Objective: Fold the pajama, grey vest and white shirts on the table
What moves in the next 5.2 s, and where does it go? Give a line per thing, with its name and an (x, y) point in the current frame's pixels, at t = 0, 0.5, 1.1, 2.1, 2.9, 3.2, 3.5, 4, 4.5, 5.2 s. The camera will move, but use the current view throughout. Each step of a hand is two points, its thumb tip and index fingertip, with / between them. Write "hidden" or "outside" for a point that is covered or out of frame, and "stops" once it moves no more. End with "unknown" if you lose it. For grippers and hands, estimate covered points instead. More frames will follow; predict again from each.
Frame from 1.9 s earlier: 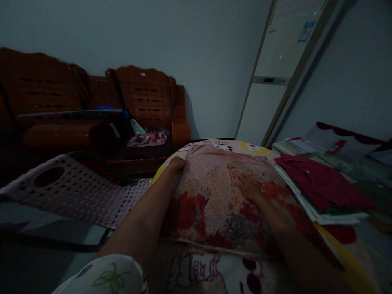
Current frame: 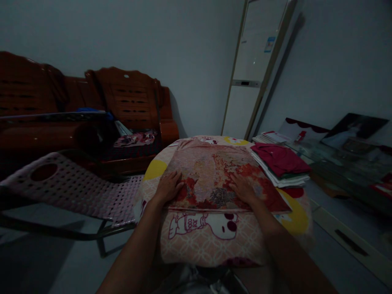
pink and red floral pajama top: (213, 173) (215, 174) (214, 174) (216, 176) (216, 174) (224, 176) (226, 176) (228, 176) (228, 177) (234, 173)
left hand: (182, 183)/(181, 174) (181, 182)/(181, 174) (181, 182)/(180, 174) (193, 191)/(195, 182) (168, 186)/(166, 179) (184, 190)/(190, 186) (195, 183)/(198, 185) (184, 156)/(182, 152) (182, 149)/(182, 150) unknown
right hand: (231, 185)/(230, 176) (246, 182)/(247, 177) (251, 181)/(253, 176) (236, 184)/(235, 177) (215, 193)/(211, 186) (199, 189)/(196, 190) (194, 190)/(192, 186) (200, 195)/(195, 190) (202, 196)/(194, 190) (220, 205)/(207, 192)

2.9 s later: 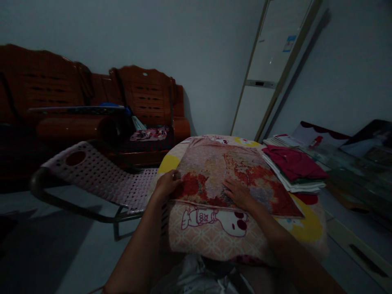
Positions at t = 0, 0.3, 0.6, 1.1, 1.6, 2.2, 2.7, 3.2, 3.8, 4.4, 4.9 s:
pink and red floral pajama top: (227, 173) (236, 175) (237, 175) (238, 176) (238, 176) (245, 173) (244, 177) (243, 176) (242, 176) (239, 176) (229, 169)
left hand: (181, 180)/(179, 173) (197, 185)/(202, 182) (207, 180)/(209, 182) (195, 153)/(194, 149) (194, 146)/(194, 147) unknown
right hand: (225, 192)/(221, 184) (212, 185)/(207, 186) (206, 186)/(204, 182) (210, 192)/(206, 186) (213, 193)/(206, 186) (230, 203)/(217, 189) (225, 197)/(220, 187) (227, 187)/(223, 180) (260, 178)/(258, 176) (290, 192)/(293, 194) (245, 191)/(243, 191)

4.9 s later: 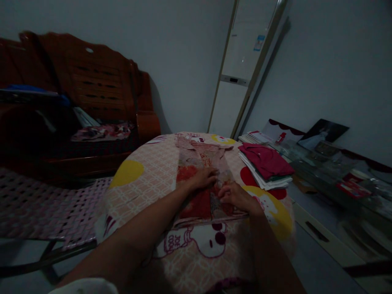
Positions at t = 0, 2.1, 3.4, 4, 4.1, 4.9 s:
left hand: (215, 178)/(218, 173) (208, 153)/(211, 149) (223, 217)/(229, 222) (222, 226)/(228, 221) (221, 222)/(227, 221) (194, 218)/(202, 217)
right hand: (223, 198)/(221, 197) (223, 180)/(223, 184) (240, 201)/(233, 204) (236, 205)/(230, 203) (232, 214)/(228, 209) (233, 215)/(225, 211)

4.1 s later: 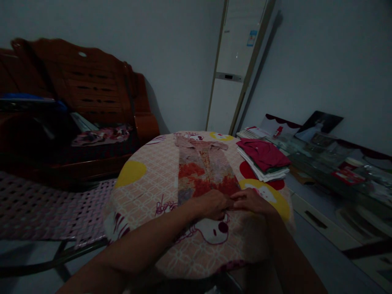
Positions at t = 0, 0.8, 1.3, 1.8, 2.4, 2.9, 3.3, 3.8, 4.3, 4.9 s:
pink and red floral pajama top: (207, 170) (207, 170) (205, 159) (204, 158) (206, 177) (208, 191) (207, 194) stops
left hand: (223, 213)/(229, 212) (198, 210)/(205, 209) (192, 159)/(197, 154) (195, 176)/(200, 175) (191, 211)/(194, 211) (184, 148)/(186, 148) (182, 144)/(182, 147) (185, 149)/(183, 151) (186, 148)/(185, 148) (184, 146)/(182, 147)
right hand: (233, 205)/(230, 201) (234, 206)/(226, 204) (223, 161)/(217, 155) (221, 177)/(218, 178) (231, 203)/(224, 206) (220, 162)/(221, 165) (227, 148)/(226, 151) (216, 152)/(217, 153) (226, 151)/(226, 150) (226, 150)/(226, 151)

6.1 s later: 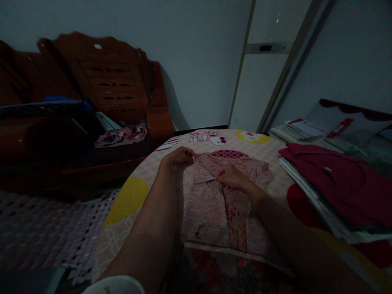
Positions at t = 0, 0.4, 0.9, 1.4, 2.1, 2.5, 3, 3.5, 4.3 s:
left hand: (194, 162)/(196, 160) (196, 159)/(194, 160) (195, 156)/(202, 153) (198, 156)/(201, 157) (196, 156)/(201, 157) (197, 156)/(201, 155) (200, 154)/(201, 153) (198, 153)/(200, 153) (223, 171)/(224, 171)
right hand: (219, 180)/(219, 182) (210, 181)/(212, 176) (221, 172)/(222, 176) (223, 169)/(221, 168) (227, 165)/(225, 167) (234, 169)/(234, 170) (234, 170)/(233, 173) (235, 167)/(231, 169) (224, 182)/(223, 183)

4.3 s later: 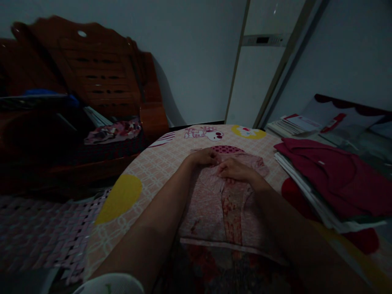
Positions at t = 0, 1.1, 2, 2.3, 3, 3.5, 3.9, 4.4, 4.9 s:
left hand: (219, 166)/(220, 166) (227, 157)/(227, 160) (223, 161)/(229, 160) (224, 161)/(230, 159) (225, 162)/(231, 160) (224, 162)/(231, 161) (224, 161)/(229, 159) (206, 145)/(208, 141) (192, 155)/(196, 150)
right hand: (220, 178)/(219, 179) (252, 152)/(254, 150) (254, 154)/(252, 153) (255, 156)/(254, 155) (241, 157)/(243, 160) (240, 155)/(240, 154) (246, 153)/(245, 152) (263, 151)/(260, 148) (267, 173)/(261, 168)

